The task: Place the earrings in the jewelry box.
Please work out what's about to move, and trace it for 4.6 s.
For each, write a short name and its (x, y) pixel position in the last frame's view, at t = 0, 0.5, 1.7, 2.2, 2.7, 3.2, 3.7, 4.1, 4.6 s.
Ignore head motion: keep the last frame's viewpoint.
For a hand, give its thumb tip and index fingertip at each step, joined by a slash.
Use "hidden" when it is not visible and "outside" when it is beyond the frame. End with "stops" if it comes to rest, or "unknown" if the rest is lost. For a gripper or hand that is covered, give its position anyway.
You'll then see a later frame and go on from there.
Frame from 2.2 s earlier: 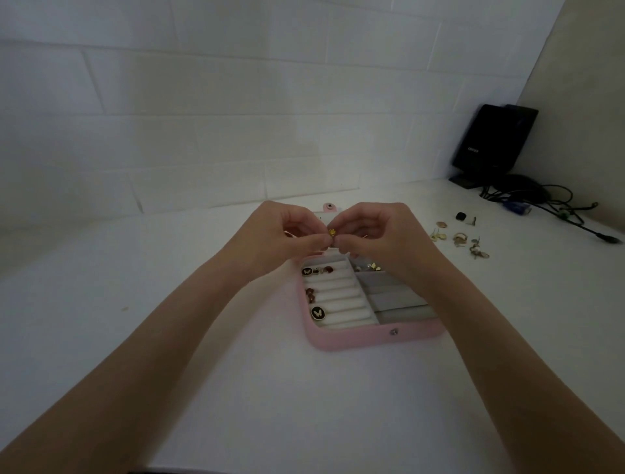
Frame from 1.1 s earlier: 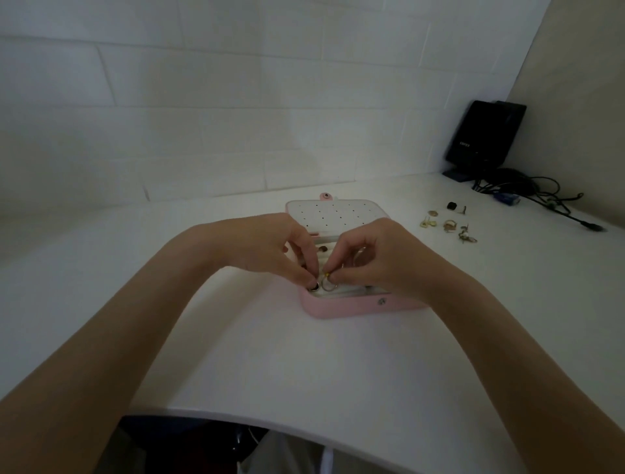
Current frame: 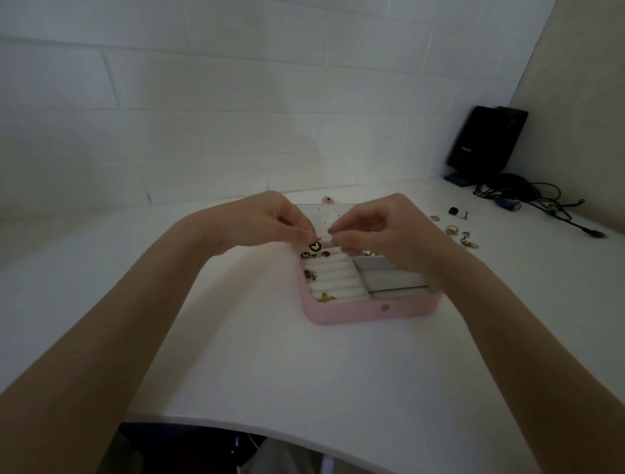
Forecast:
round black butterfly earring: (315, 246) (303, 247) (316, 256) (317, 256) (318, 250) (324, 246) (319, 250) (313, 258) (318, 262)
round black butterfly earring: (306, 255) (306, 255) (325, 252) (330, 260) stops
right hand: (332, 239)/(328, 236) (310, 250)/(306, 245) (325, 256)/(315, 250) (328, 266)/(316, 253) (316, 257)/(312, 240) (327, 247)/(316, 238) (318, 256)/(315, 251) (313, 262)/(316, 261) (330, 234)/(333, 238)

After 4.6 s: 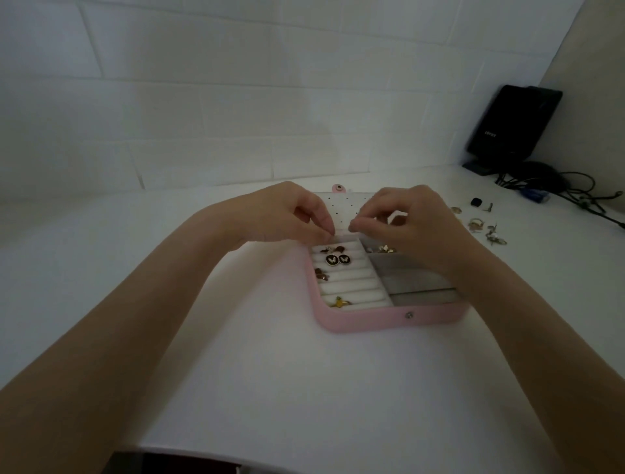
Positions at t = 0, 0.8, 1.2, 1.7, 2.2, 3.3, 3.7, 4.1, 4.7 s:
small gold earring: (446, 220) (446, 220) (441, 209) (435, 196) (430, 184) (363, 176) (390, 243) (411, 249) (411, 249)
ring with rectangular jeweled face: (476, 225) (476, 225) (476, 225) (476, 225) (476, 225) (476, 225) (476, 225) (471, 219) (465, 209)
left hand: (334, 240)/(335, 238) (330, 245)/(335, 238) (382, 207)/(386, 201) (405, 240)/(415, 229) (421, 192)/(431, 193) (362, 173)/(369, 181) (380, 188)/(393, 196) (428, 204)/(436, 208) (429, 209)/(446, 208)
right hand: (346, 227)/(349, 231) (338, 251)/(337, 245) (395, 195)/(387, 195) (454, 215)/(439, 216) (433, 182)/(428, 171) (363, 183)/(361, 174) (391, 241)/(386, 235) (469, 198)/(453, 198) (466, 206)/(460, 204)

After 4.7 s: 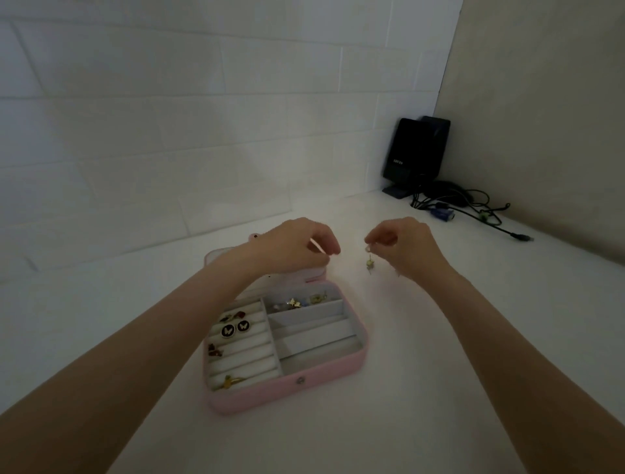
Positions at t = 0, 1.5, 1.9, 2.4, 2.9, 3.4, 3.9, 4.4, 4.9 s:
ring with rectangular jeweled face: (368, 247) (249, 299) (248, 305) (251, 315) (256, 320) (255, 326) (258, 325) stops
left hand: (330, 257)/(344, 254) (259, 303)/(253, 285) (250, 310)/(244, 296) (240, 324)/(251, 317) (242, 325)/(250, 319) (243, 326)/(250, 321) (245, 325)/(250, 321) (224, 267)/(234, 268) (320, 269)/(331, 257)
right hand: (369, 244)/(364, 242) (264, 290)/(253, 284) (252, 317)/(246, 297) (257, 320)/(250, 304) (259, 331)/(252, 314) (252, 332)/(256, 321) (256, 328)/(256, 325) (270, 244)/(265, 248) (364, 232)/(351, 237)

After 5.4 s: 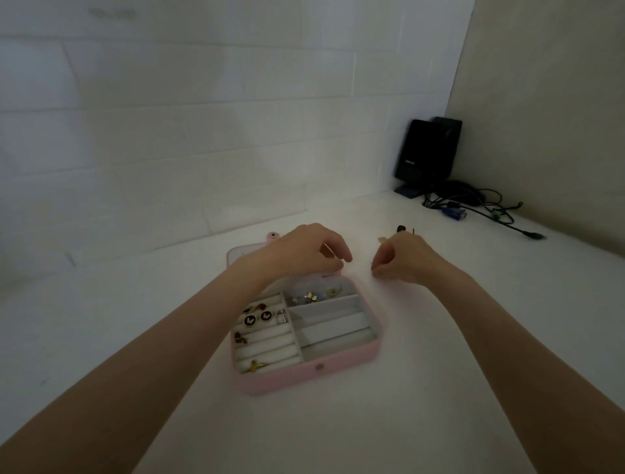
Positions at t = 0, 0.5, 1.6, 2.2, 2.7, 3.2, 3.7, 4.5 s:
small gold earring: (373, 272) (319, 241) (309, 263) (263, 276) (267, 297) (259, 294) (253, 304) (252, 308)
left hand: (344, 265)/(357, 264) (317, 234)/(321, 240) (304, 266)/(313, 263) (267, 283)/(266, 270) (255, 297)/(260, 296) (256, 306)/(261, 300) (255, 306)/(255, 301) (244, 304)/(250, 304)
right hand: (376, 273)/(372, 272) (319, 245)/(322, 230) (376, 263)/(369, 266) (263, 287)/(263, 278) (271, 302)/(267, 295) (264, 297)/(261, 292) (255, 311)/(255, 303) (263, 307)/(256, 302)

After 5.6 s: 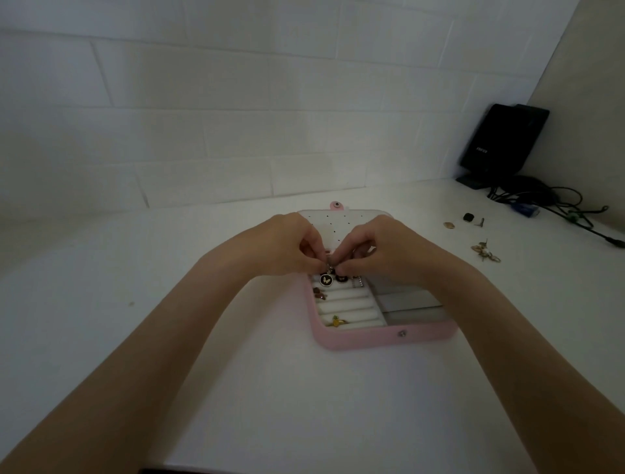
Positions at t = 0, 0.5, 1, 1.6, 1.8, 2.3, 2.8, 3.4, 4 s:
small silver stud earring: (450, 265) (450, 265) (450, 265) (450, 265) (450, 265) (450, 265) (450, 265) (449, 264) (330, 252)
red stone earring: (333, 269) (335, 269) (336, 268) (345, 267) stops
left hand: (328, 267)/(330, 268) (326, 261)/(330, 260) (333, 272)/(337, 266) (330, 269)/(335, 265) (334, 267)/(334, 264) (334, 256)/(332, 258) (413, 226)/(411, 232) (427, 244)/(429, 248) (324, 264)/(320, 261)
right hand: (332, 272)/(326, 266) (332, 270)/(326, 262) (333, 269)/(328, 264) (342, 268)/(337, 264) (341, 269)/(339, 265) (342, 260)/(336, 260) (435, 216)/(423, 221) (453, 260)/(445, 261) (332, 250)/(324, 252)

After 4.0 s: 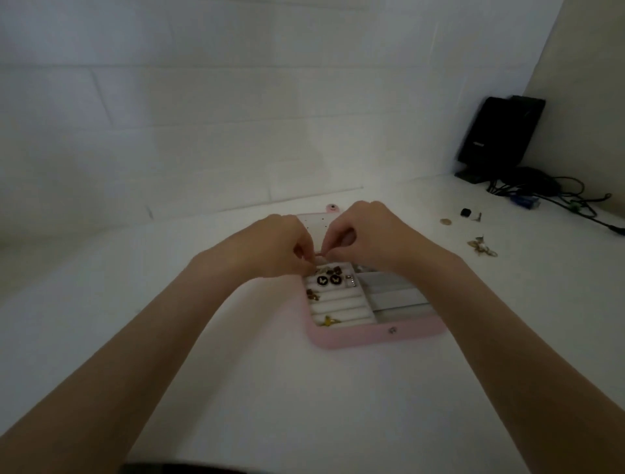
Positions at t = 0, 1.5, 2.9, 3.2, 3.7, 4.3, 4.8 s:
small silver stud earring: (321, 254) (330, 249) (329, 237) (331, 255) (345, 277) (339, 287) (339, 287)
left hand: (318, 266)/(315, 263) (319, 265)/(324, 263) (326, 241)/(330, 240) (332, 259)/(331, 260) (322, 276)/(331, 278) (317, 262)/(330, 266) (399, 240)/(405, 241)
right hand: (325, 253)/(317, 254) (340, 254)/(330, 245) (332, 239)/(325, 232) (335, 256)/(334, 254) (345, 276)/(350, 278) (344, 272)/(339, 269) (442, 216)/(435, 219)

